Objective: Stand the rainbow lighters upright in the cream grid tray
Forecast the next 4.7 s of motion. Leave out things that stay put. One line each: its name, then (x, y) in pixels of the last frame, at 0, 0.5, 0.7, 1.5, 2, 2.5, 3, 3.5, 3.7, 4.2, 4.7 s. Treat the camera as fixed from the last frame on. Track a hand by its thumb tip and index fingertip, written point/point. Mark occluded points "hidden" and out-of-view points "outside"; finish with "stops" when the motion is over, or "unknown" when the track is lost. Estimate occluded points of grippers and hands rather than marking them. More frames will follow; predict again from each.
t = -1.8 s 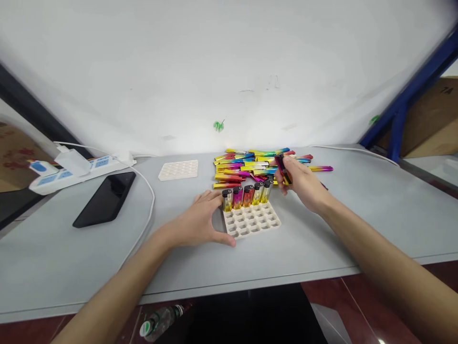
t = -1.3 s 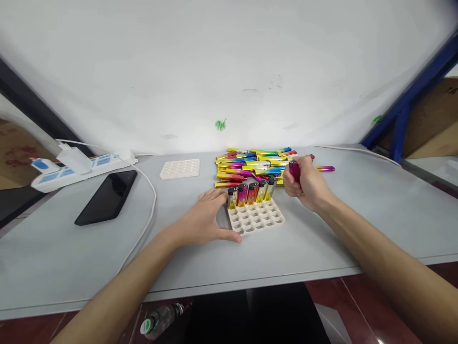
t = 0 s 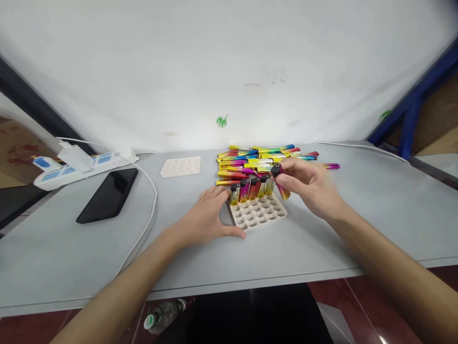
magenta and gold lighter: (281, 182) (245, 201) (243, 200) (233, 196) stops
green and gold lighter: hidden (293, 180) (293, 180) (288, 181) (280, 170) (297, 164) (300, 162) (300, 166) stops
left hand: (248, 238)/(236, 207) (252, 239)/(239, 211) (253, 240)/(240, 211) (236, 205)/(225, 205) stops
right hand: (275, 179)/(276, 180) (251, 209)/(252, 196) (250, 206)/(251, 198) (288, 184)/(285, 181) (279, 169)/(271, 170) (296, 147)/(288, 152) (307, 140)/(287, 149) (296, 149)/(302, 175) (291, 153)/(300, 177) (292, 151)/(302, 177) (306, 141)/(301, 178)

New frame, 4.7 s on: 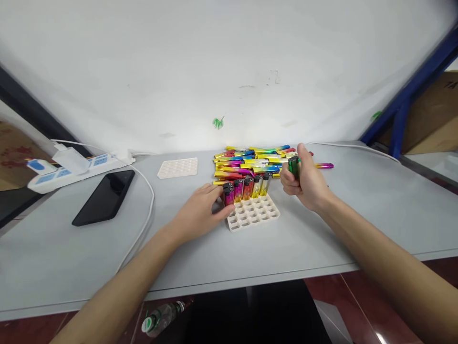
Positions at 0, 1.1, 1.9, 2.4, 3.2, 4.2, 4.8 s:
green and gold lighter: (293, 167) (245, 196) (237, 198) stops
blue and gold lighter: hidden hidden hidden (266, 172) (268, 176) (275, 172) (294, 164)
left hand: (234, 206)/(221, 207) (234, 207)/(225, 204) (241, 204)/(230, 203) (238, 208)/(228, 204) (238, 208)/(231, 202) (237, 208)/(229, 204) (238, 209)/(229, 206)
right hand: (299, 142)/(295, 177) (250, 198)/(249, 190) (279, 163)/(272, 161) (272, 175)/(271, 170) (263, 190)/(264, 196) (271, 175)/(272, 168) (303, 140)/(287, 166)

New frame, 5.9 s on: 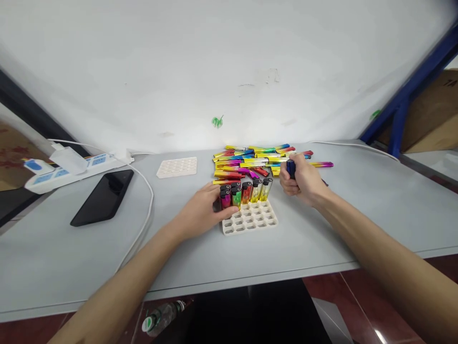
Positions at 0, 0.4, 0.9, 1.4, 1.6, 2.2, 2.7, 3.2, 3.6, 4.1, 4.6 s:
blue and gold lighter: (291, 169) (289, 168) (285, 172) (248, 197) (247, 197) (240, 194) stops
red and gold lighter: hidden hidden hidden (287, 173) (287, 173) (287, 173) (281, 177) (279, 179) (284, 163) (290, 156) (286, 165)
left hand: (238, 207)/(229, 206) (238, 208)/(228, 207) (239, 208)/(229, 204) (241, 211)/(238, 186) (241, 211)/(239, 188) (238, 209)/(234, 190) (233, 205)/(228, 191) (233, 207)/(228, 188) (233, 206)/(229, 188) (234, 202)/(230, 191) (233, 201)/(228, 197)
right hand: (286, 154)/(291, 174) (292, 147)/(282, 170) (290, 156)/(289, 158) (251, 201)/(255, 189) (252, 199)/(257, 191) (293, 155)/(289, 165) (282, 180)/(279, 177) (284, 183)/(283, 180) (280, 162)/(281, 165) (283, 154)/(288, 161) (284, 150)/(278, 168)

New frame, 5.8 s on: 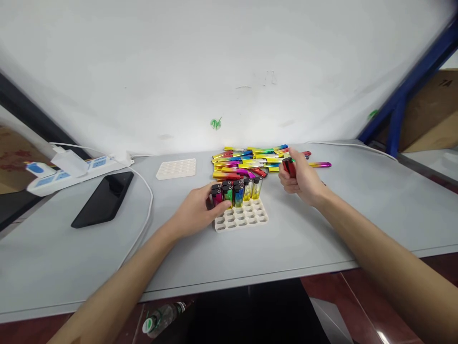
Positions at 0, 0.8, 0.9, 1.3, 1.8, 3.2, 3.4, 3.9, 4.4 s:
red and gold lighter: (290, 168) (281, 172) (280, 172) (257, 190) (249, 193) stops
green and gold lighter: (317, 195) (317, 195) (317, 195) (317, 195) (317, 195) (272, 185) (274, 182) (278, 162) (272, 175)
right hand: (286, 149)/(291, 176) (277, 157)/(275, 173) (278, 159)/(286, 174) (263, 187)/(265, 178) (254, 197)/(250, 186) (270, 193)/(281, 192) (271, 186)/(278, 184) (272, 165)/(276, 171) (269, 165)/(268, 183)

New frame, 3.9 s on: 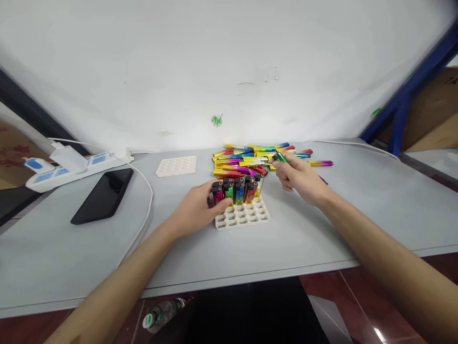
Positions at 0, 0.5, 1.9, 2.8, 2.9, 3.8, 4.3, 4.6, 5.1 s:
green and gold lighter: (281, 160) (274, 172) (282, 174) (281, 165) (281, 169) (285, 172) (283, 172) (286, 169) (287, 168)
right hand: (274, 163)/(277, 169) (270, 163)/(269, 181) (279, 158)/(290, 182) (273, 159)/(280, 173) (281, 151)/(278, 174) (280, 160)/(288, 181) (278, 154)/(286, 181) (282, 153)/(290, 177) (284, 155)/(291, 177)

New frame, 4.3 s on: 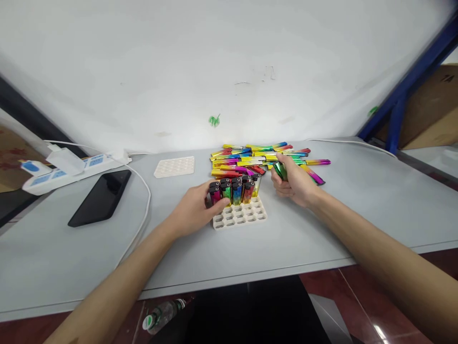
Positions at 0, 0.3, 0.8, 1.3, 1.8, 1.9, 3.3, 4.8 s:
green and gold lighter: (281, 171) (284, 168) (285, 168) (280, 167) (261, 188) stops
magenta and gold lighter: (315, 176) (315, 176) (315, 176) (315, 176) (315, 176) (315, 176) hidden (280, 180)
right hand: (275, 154)/(283, 180) (279, 152)/(287, 176) (281, 155)/(288, 176) (278, 153)/(278, 166) (261, 190)/(269, 178) (261, 192)/(270, 179) (268, 185)/(274, 185) (276, 168)/(275, 167)

